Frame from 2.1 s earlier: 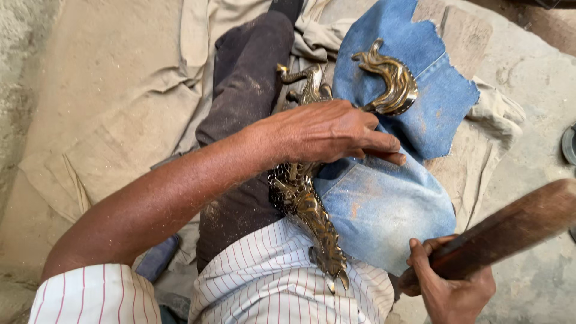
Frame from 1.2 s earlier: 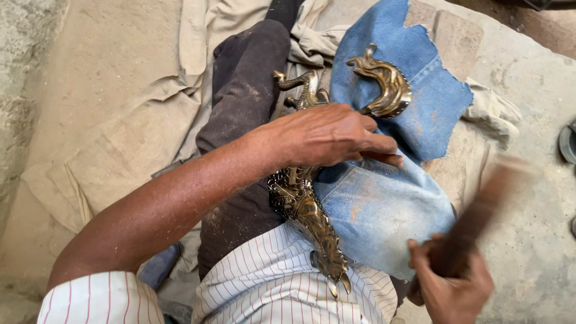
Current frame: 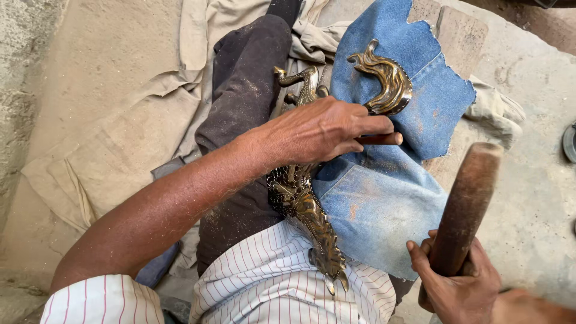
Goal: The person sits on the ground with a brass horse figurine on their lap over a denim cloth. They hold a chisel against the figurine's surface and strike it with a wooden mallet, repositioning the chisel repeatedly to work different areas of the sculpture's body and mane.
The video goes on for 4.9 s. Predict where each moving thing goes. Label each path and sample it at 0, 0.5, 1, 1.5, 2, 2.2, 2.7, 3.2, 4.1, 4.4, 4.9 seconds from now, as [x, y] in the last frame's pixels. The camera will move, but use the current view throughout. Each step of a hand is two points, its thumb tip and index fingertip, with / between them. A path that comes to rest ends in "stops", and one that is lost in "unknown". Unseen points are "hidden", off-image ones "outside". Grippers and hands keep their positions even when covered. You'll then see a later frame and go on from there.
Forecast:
small chisel: [378, 139] [390, 143] [330, 183] [337, 193] [290, 160] [251, 157] [303, 118] [347, 105] [365, 111] stops
wooden mallet stick: [463, 216] [466, 229] [413, 212] [407, 223] [409, 225] [415, 225] [446, 220] [489, 187] outside [524, 115] [515, 99]
left hand: [366, 146]/[387, 134] [371, 150]/[406, 140] [334, 192]/[329, 167] [345, 203]/[337, 178] [304, 177]/[294, 153] [262, 169]/[253, 148] [313, 133]/[307, 111] [350, 124]/[348, 86] [365, 134]/[365, 93] stops
right hand: [414, 252]/[436, 242] [414, 251]/[431, 242] [344, 272]/[366, 241] [334, 258]/[356, 240] [350, 249]/[366, 236] [363, 247]/[377, 235] [409, 244]/[419, 221] [423, 249]/[442, 214] outside outside outside

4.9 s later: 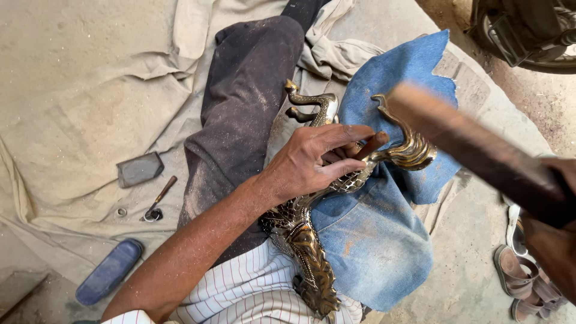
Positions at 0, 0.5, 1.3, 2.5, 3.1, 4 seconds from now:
small chisel: [370, 148] [371, 144] [372, 143] [378, 158] [379, 162] [265, 117]
wooden mallet stick: [486, 153] [551, 115] [498, 147] [468, 212] [439, 213] [391, 266]
left hand: [365, 167]/[377, 130] [363, 168]/[376, 128] [366, 166]/[383, 130] [358, 175]/[392, 149] [359, 178]/[379, 160] [273, 131]/[272, 120]
right hand: [540, 203]/[526, 199] [544, 202]/[526, 199] [525, 211]/[520, 203] [412, 241]/[431, 229] [407, 249]/[427, 240] [383, 271]/[388, 265]

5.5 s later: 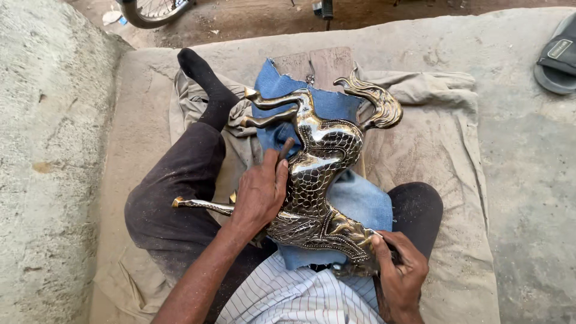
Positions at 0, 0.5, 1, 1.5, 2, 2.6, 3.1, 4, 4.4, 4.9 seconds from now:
brass horse figurine: [311, 180] [302, 195] [277, 189] [265, 186] [257, 176] stops
small chisel: [284, 151] [279, 185] [257, 180] [256, 182] [284, 129] [302, 137] [304, 142] [315, 153] [320, 148] [322, 148]
wooden mallet stick: hidden hidden hidden [392, 273] [407, 191] [495, 198] [418, 137] [369, 136] [393, 86] [400, 142]
blue denim cloth: [342, 180] [342, 180] [328, 174] [328, 171] [319, 158] stops
left hand: [284, 165]/[276, 165] [276, 198]/[269, 196] [259, 189]/[254, 185] [257, 191]/[252, 177] [293, 148]/[291, 124] [311, 152]/[302, 124] [315, 157]/[301, 129] [320, 165]/[309, 133] [322, 166]/[314, 136] [322, 168]/[318, 134]
right hand: [376, 239]/[376, 233] [401, 251]/[398, 247] [400, 225]/[399, 223] [407, 204]/[407, 193] [395, 192]/[408, 170] [452, 220]/[465, 205] [462, 168]/[458, 142] [429, 143]/[417, 117] [418, 142]/[414, 110] [454, 159]/[447, 130]

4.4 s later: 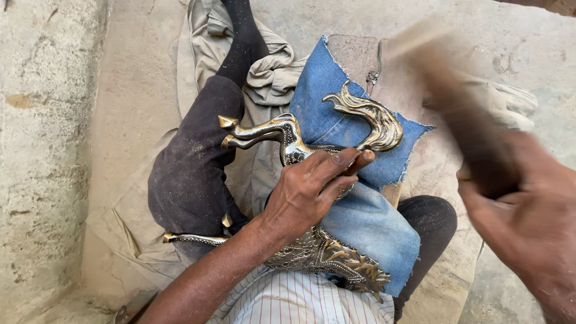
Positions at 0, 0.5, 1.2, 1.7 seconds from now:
small chisel: [357, 164] [361, 168] [359, 182] [345, 155]
wooden mallet stick: [464, 117] [441, 171] [511, 204] [559, 179]
left hand: [353, 183]/[355, 151] [354, 187]/[362, 152] [358, 189]/[364, 170] [351, 178]/[350, 143]
right hand: [464, 186]/[475, 150] [490, 208]/[498, 178] [508, 237]/[530, 222] [509, 231]/[520, 222]

